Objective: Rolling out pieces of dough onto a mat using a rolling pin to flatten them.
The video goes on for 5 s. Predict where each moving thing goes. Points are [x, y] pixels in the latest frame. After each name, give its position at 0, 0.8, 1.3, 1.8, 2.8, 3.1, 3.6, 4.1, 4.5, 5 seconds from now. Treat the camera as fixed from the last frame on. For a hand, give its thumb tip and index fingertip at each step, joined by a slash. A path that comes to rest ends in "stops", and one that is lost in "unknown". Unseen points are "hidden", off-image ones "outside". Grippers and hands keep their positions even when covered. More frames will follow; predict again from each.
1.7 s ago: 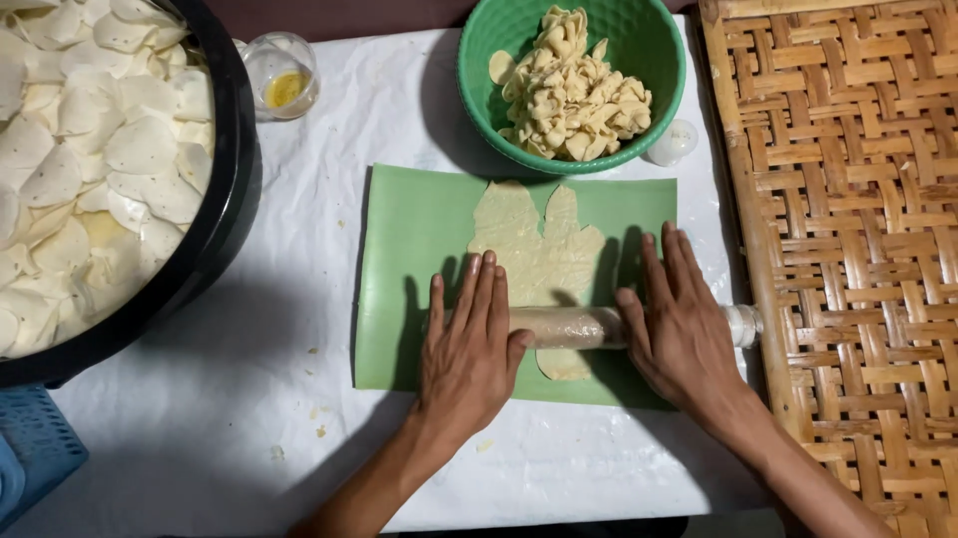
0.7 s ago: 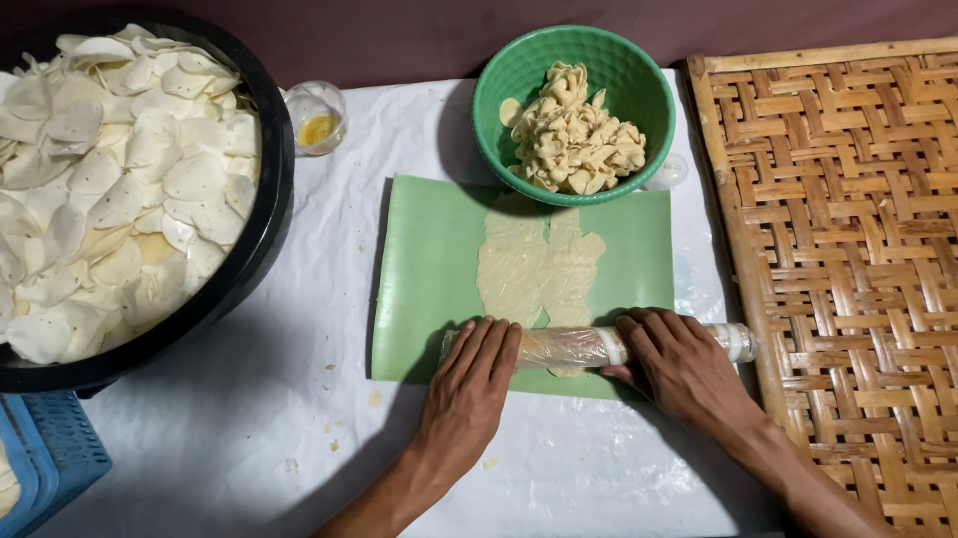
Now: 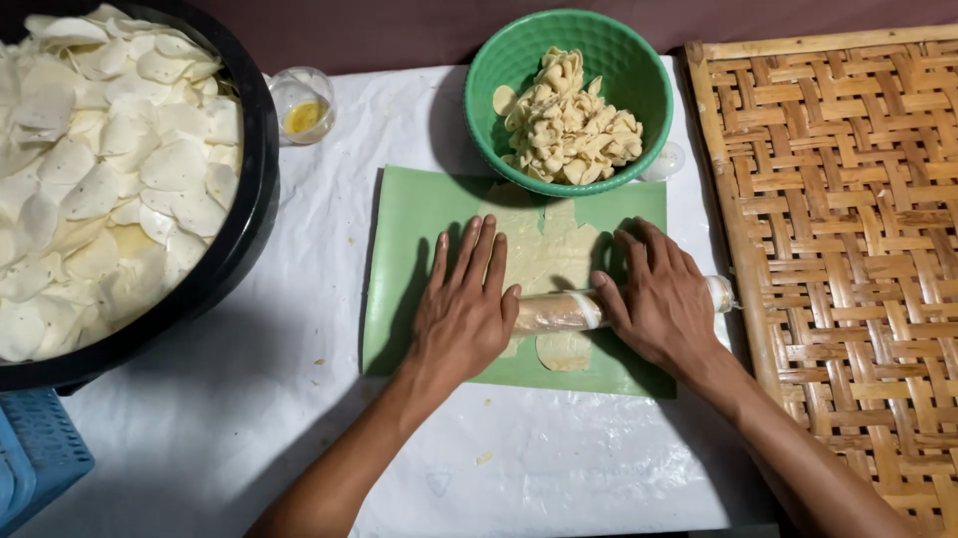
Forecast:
plastic-wrapped rolling pin: [581, 311] [585, 368] [564, 339] [546, 258] [575, 307] [573, 298] [592, 340] [527, 285] [524, 266] [524, 259]
green mat: [519, 281] [519, 281] [519, 281] [506, 308] [532, 321] stops
flattened dough sheet: [539, 272] [539, 272] [539, 272] [529, 308] [546, 313] stops
left hand: [516, 286]/[502, 236] [538, 404]/[513, 340] [508, 367]/[499, 332] [498, 290]/[492, 263] [533, 311]/[502, 263] [530, 285]/[494, 237] [531, 382]/[541, 327] [475, 315]/[477, 265] [472, 303]/[477, 259] [474, 296]/[479, 253]
right hand: [595, 276]/[620, 234] [623, 393]/[643, 331] [754, 321]/[761, 309] [619, 419]/[642, 440] [614, 285]/[617, 230] [611, 265]/[616, 214] [660, 383]/[705, 354] [699, 322]/[702, 270] [626, 157]/[635, 154] [634, 137]/[635, 129]

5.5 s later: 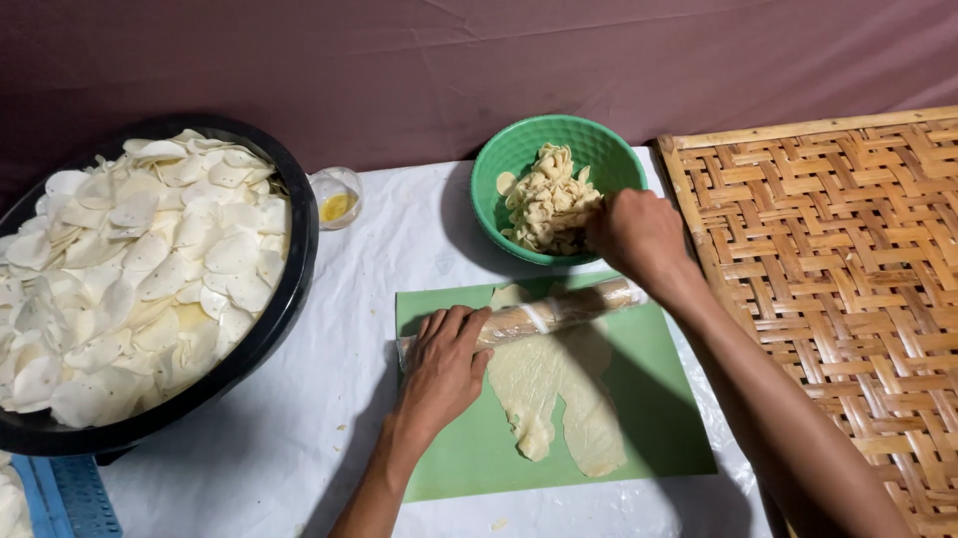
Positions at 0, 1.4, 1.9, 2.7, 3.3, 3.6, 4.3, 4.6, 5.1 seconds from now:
plastic-wrapped rolling pin: [524, 321] [558, 287] [572, 298] [573, 329] [578, 348] [581, 364] [557, 321] [565, 347] [580, 368]
green mat: [542, 381] [546, 381] [535, 425] stops
flattened dough sheet: [552, 371] [558, 370] [551, 408] stops
left hand: [485, 353]/[489, 315] [507, 323]/[508, 279] [521, 321]/[523, 287] [529, 314]/[505, 278] [549, 353]/[517, 309] [550, 396]/[528, 353] [516, 306]/[481, 277] [535, 361]/[500, 319] [565, 411]/[519, 360]
right hand: [591, 222]/[613, 237] [609, 322]/[603, 304] [653, 375]/[665, 334] [608, 296]/[605, 263] [623, 346]/[616, 298] [648, 364]/[625, 320] [591, 285]/[603, 278] [606, 326]/[599, 288] [642, 376]/[634, 324]

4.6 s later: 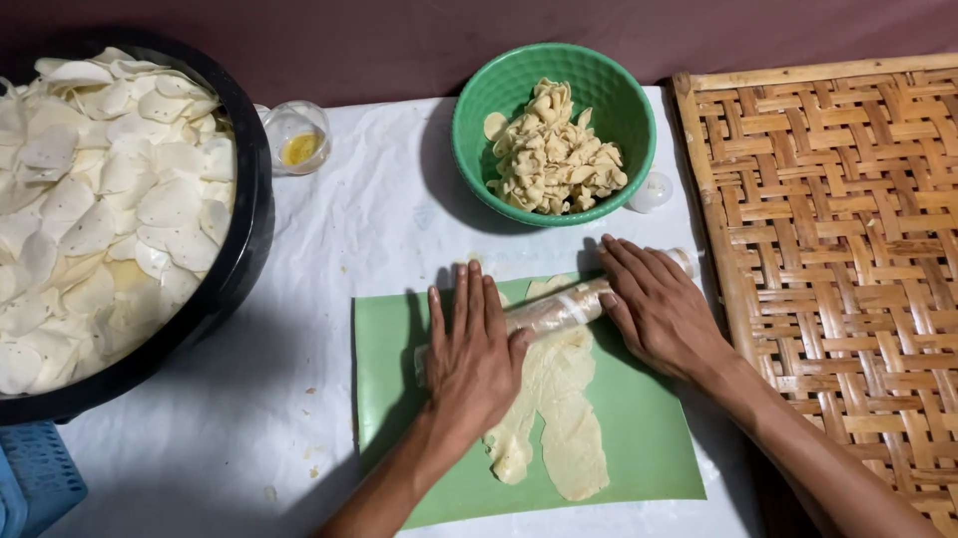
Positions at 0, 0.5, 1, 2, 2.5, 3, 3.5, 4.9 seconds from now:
plastic-wrapped rolling pin: [557, 314] [571, 337] [536, 308] [535, 287] [535, 335] [545, 333] [566, 387] [525, 398]
left hand: [524, 328]/[488, 281] [552, 381]/[506, 326] [476, 340]/[471, 301] [478, 259]/[445, 211] [495, 354]/[473, 302] [475, 271]/[449, 234] [525, 427]/[503, 382] [456, 441]/[444, 387]
right hand: [603, 293]/[599, 251] [638, 350]/[634, 293] [663, 310]/[702, 295] [563, 258]/[578, 241] [564, 337]/[570, 276] [566, 263]/[575, 256] [582, 416]/[594, 346] [612, 432]/[647, 417]

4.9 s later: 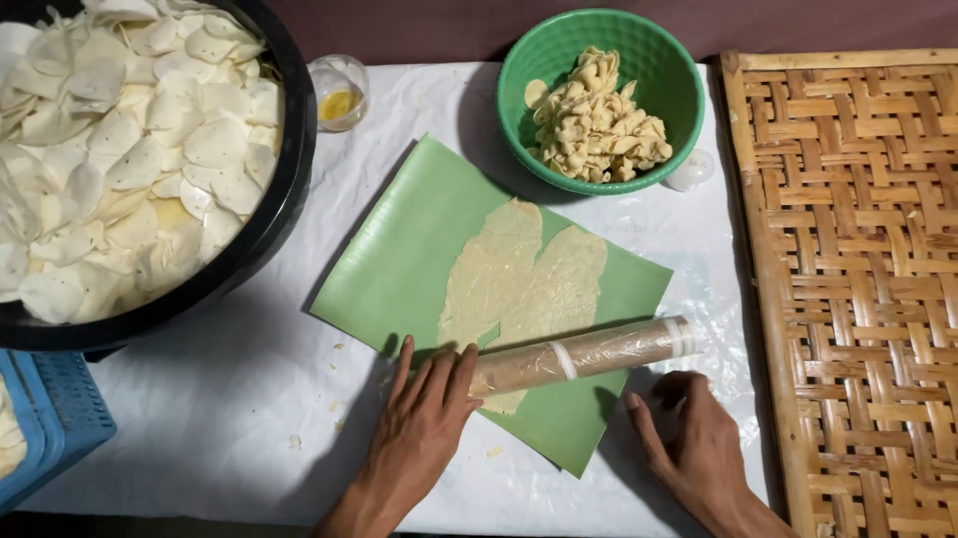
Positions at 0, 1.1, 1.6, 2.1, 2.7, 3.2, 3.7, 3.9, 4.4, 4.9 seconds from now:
plastic-wrapped rolling pin: [551, 363] [526, 257] [528, 246] [540, 253] [535, 288] [540, 328] [537, 353] [541, 335] [537, 361] [509, 300]
small dough piece: hidden hidden [595, 277] [561, 320] [566, 319] hidden hidden hidden hidden hidden
left hand: [480, 402]/[471, 348] [470, 282]/[471, 243] [484, 275]/[472, 233] [487, 281]/[477, 238] [525, 281]/[482, 241] [515, 342]/[491, 281] [520, 399]/[491, 333] [519, 356]/[488, 293] [502, 389]/[492, 339] [469, 328]/[471, 280]
right hand: [632, 403]/[666, 391] [639, 143]/[625, 134] [612, 282]/[607, 272] [577, 328]/[565, 319] [612, 222]/[634, 191] [611, 328]/[638, 263] [611, 381]/[641, 315] [615, 339]/[639, 276] [698, 342]/[719, 302] [723, 352]/[745, 312]

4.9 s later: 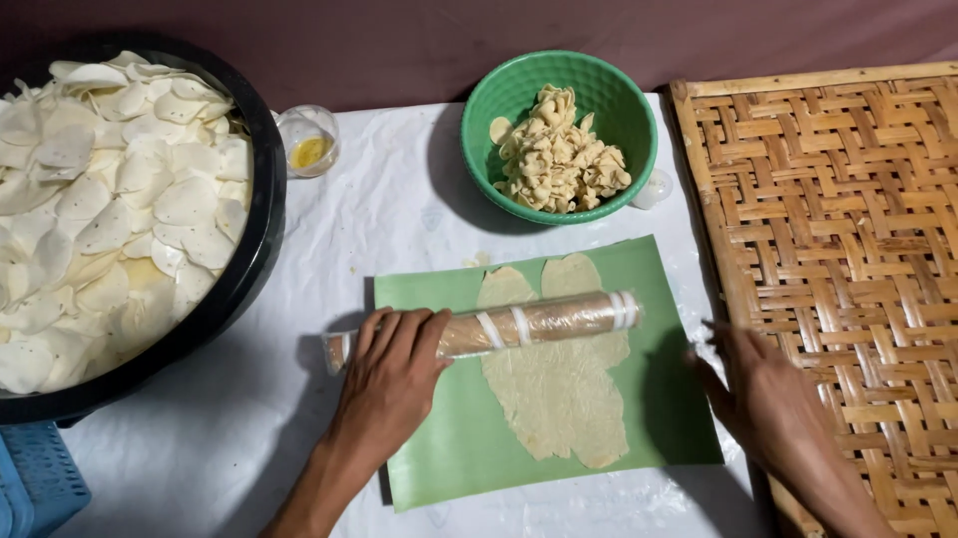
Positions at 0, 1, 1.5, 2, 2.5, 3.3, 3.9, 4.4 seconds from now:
plastic-wrapped rolling pin: [484, 330] [477, 278] [471, 267] [473, 265] [479, 261] [511, 260] [513, 294] [514, 312]
small dough piece: hidden [626, 191] [614, 223] [603, 256] [521, 279] [521, 281] hidden hidden
left hand: [446, 361]/[445, 314] [443, 310]/[439, 270] [440, 299]/[435, 259] [441, 299]/[435, 258] [444, 293]/[440, 253] [488, 239]/[457, 219] [501, 307]/[482, 260] [517, 345]/[483, 289]
right hand: [698, 364]/[715, 323] [650, 202]/[636, 191] [646, 206]/[631, 148] [618, 273]/[622, 247] [534, 285]/[538, 276] [595, 229]/[607, 219] [587, 266]/[607, 220] [592, 298]/[612, 245]

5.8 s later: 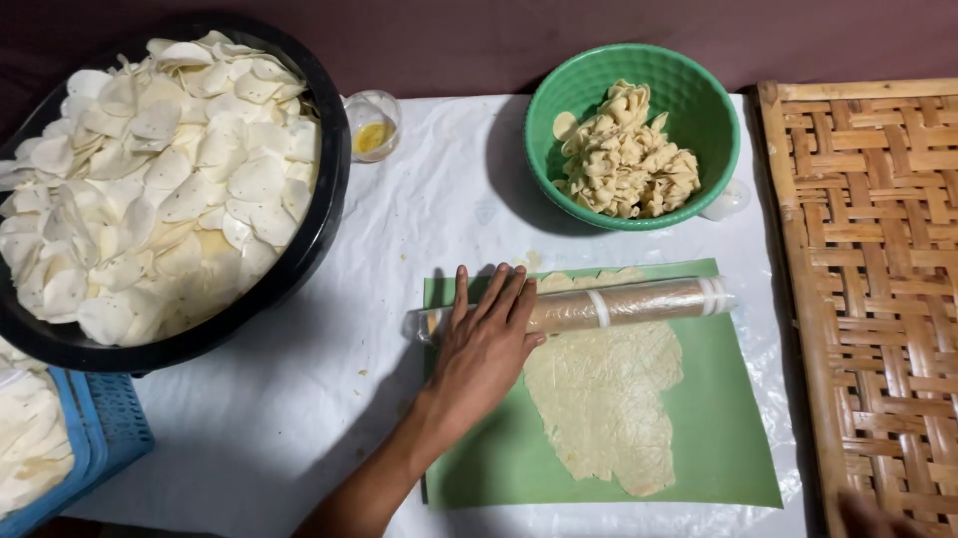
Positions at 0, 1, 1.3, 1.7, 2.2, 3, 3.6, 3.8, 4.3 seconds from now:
plastic-wrapped rolling pin: [576, 309] [556, 302] [558, 300] [560, 298] [561, 298] [558, 299] [554, 276] [551, 274] [539, 279]
small dough clump: hidden hidden hidden hidden [695, 140] [707, 223] [717, 289] [718, 318] [669, 317]
left hand: [539, 337]/[529, 283] [533, 329]/[526, 289] [534, 328]/[527, 289] [536, 326]/[528, 289] [537, 323]/[529, 288] [536, 323]/[526, 287] [528, 307]/[516, 271] [528, 304]/[517, 267] [518, 308]/[506, 269]
right hand: outside/[806, 488] [658, 175]/[658, 160] [655, 169]/[660, 148] [658, 178]/[651, 155] [727, 107]/[721, 112] [697, 189]/[686, 172] [759, 303]/[765, 276] [723, 329]/[735, 301] [648, 330]/[662, 315]

